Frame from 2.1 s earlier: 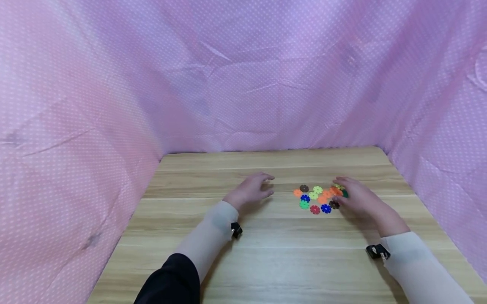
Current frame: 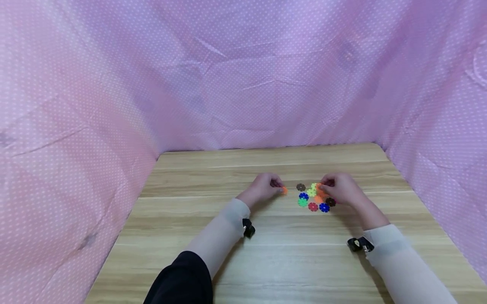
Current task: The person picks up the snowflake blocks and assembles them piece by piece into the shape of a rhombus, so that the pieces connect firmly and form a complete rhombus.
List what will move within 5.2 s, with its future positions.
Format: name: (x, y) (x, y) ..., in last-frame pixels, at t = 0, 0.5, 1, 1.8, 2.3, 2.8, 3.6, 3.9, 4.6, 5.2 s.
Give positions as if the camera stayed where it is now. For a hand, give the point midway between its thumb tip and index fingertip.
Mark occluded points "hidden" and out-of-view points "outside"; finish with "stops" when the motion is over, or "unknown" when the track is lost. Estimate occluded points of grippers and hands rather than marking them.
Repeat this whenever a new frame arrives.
orange snowflake block: (284, 189) (273, 183) (272, 183) (275, 187) (273, 186) (271, 184) stops
orange snowflake block: (319, 187) (291, 183) (281, 184) (280, 188) (278, 186) stops
brown snowflake block: (301, 187) hidden hidden hidden hidden (299, 186) (303, 186) (302, 186) (297, 186) (291, 184)
left hand: (283, 192) (271, 184) (269, 186) (273, 189) (271, 188) stops
right hand: (320, 189) (292, 184) (282, 185) (281, 188) (281, 187) (296, 187) (305, 188) (302, 188) (300, 187) (293, 185)

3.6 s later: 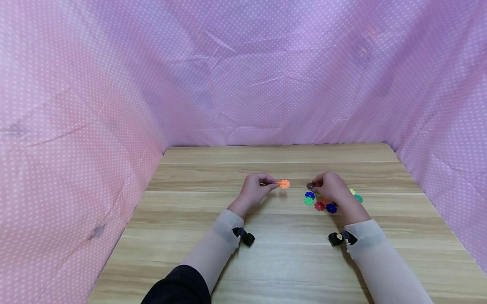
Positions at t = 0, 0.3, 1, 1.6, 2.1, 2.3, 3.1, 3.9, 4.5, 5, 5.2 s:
brown snowflake block: (310, 186) (310, 186) (305, 186) (299, 183) (293, 183) stops
right hand: (313, 187) (310, 187) (307, 186) (301, 184) (294, 183) (294, 183) (292, 184) (290, 185) (296, 190) (302, 199) (304, 197)

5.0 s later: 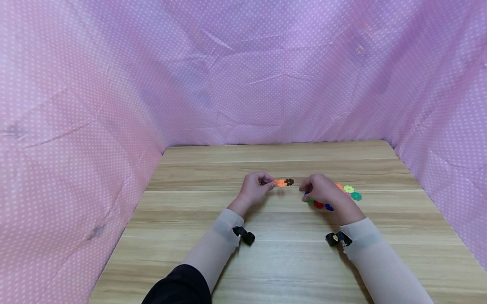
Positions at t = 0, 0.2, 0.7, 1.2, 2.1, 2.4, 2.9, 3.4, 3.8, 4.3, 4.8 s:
light green snowflake block: (310, 201) (312, 200) (314, 200) (305, 189) (298, 184) (297, 185) (296, 186) (295, 181) (295, 181) (294, 178) (294, 177)
blue snowflake block: (307, 193) (307, 193) (307, 193) (307, 193) (307, 193) (307, 193) (307, 193) (313, 195) (312, 194) (307, 181) (302, 178)
right hand: (301, 197) (302, 195) (306, 196) (304, 187) (298, 183) (297, 184) (297, 183) (309, 191) (311, 196) (307, 184) (302, 180)

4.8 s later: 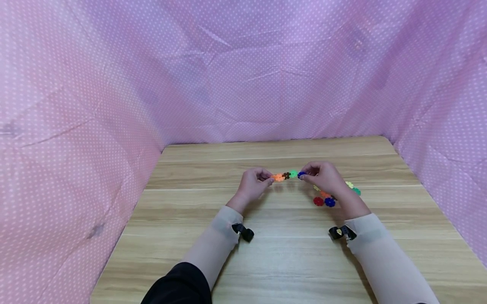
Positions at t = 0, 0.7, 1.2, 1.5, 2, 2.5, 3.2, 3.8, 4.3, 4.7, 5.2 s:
orange snowflake block: (274, 177) (277, 183) (267, 198) (265, 200) (266, 203) (274, 203) (274, 203) (275, 206) (276, 208) (274, 208) (278, 209)
orange snowflake block: (279, 177) (283, 181) (274, 195) (272, 195) (271, 197) (276, 195) (276, 195) (278, 198) stops
brown snowflake block: (286, 176) (289, 178) (279, 190) (277, 190) (276, 191) (277, 189) (277, 189) (279, 191) stops
light green snowflake block: (293, 174) (295, 178) (285, 186) (282, 187) (281, 186) (281, 184) (281, 183) (283, 185) stops
blue snowflake block: (301, 175) (301, 175) (292, 183) (289, 183) (287, 183) (284, 178) (284, 177) (286, 179) (288, 182) stops
yellow snowflake block: (317, 188) hidden hidden hidden hidden (317, 186) (318, 185) (302, 177) (295, 178) stops
left hand: (272, 180) (276, 186) (280, 183) (280, 184) (278, 185) (279, 181) (278, 181) (280, 182) (282, 185) stops
right hand: (301, 177) (298, 179) (286, 187) (286, 187) (289, 184) (316, 188) (317, 187) (303, 177) (295, 177) stops

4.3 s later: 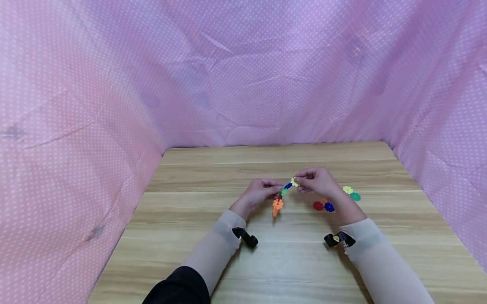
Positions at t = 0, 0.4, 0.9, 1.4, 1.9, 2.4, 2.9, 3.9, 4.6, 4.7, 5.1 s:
orange snowflake block: (275, 211) (274, 211) (278, 213) (290, 222) (286, 223) (283, 220) (283, 219) (281, 221) (277, 223) stops
orange snowflake block: (278, 203) (276, 205) (279, 204) (288, 215) (284, 216) (282, 212) (282, 211) (281, 214) (277, 215) stops
brown snowflake block: (280, 198) (280, 198) (281, 197) (286, 208) (282, 209) (279, 206) (279, 205) (278, 207) stops
light green snowflake block: (284, 192) (283, 193) (284, 191) (283, 200) (279, 201) (276, 198) (276, 197) (276, 199) stops
blue snowflake block: (288, 186) (288, 188) (287, 186) (286, 193) (282, 194) (278, 190) (277, 189) (278, 192) stops
yellow snowflake block: (295, 182) (293, 185) (292, 183) (289, 188) (287, 189) (283, 185) (282, 184) (284, 187) (284, 189) stops
yellow snowflake block: hidden hidden hidden hidden hidden (321, 181) (321, 181) (317, 182) (296, 182) (295, 182) (291, 185)
right hand: (295, 181) (292, 184) (293, 181) (290, 185) (293, 185) (319, 176) (324, 181) (319, 183) (298, 182) (296, 182) (293, 186)

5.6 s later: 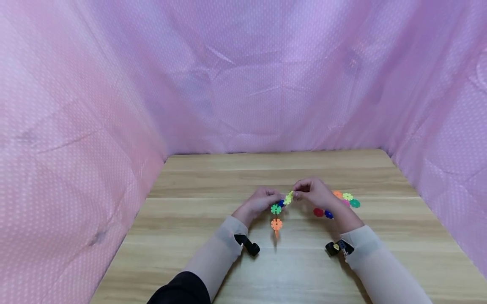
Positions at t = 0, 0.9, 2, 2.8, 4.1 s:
orange snowflake block: (276, 232) (266, 228) (286, 231) (284, 237) (283, 236)
right hand: (292, 195) (289, 193) (304, 187) (288, 195) (293, 197)

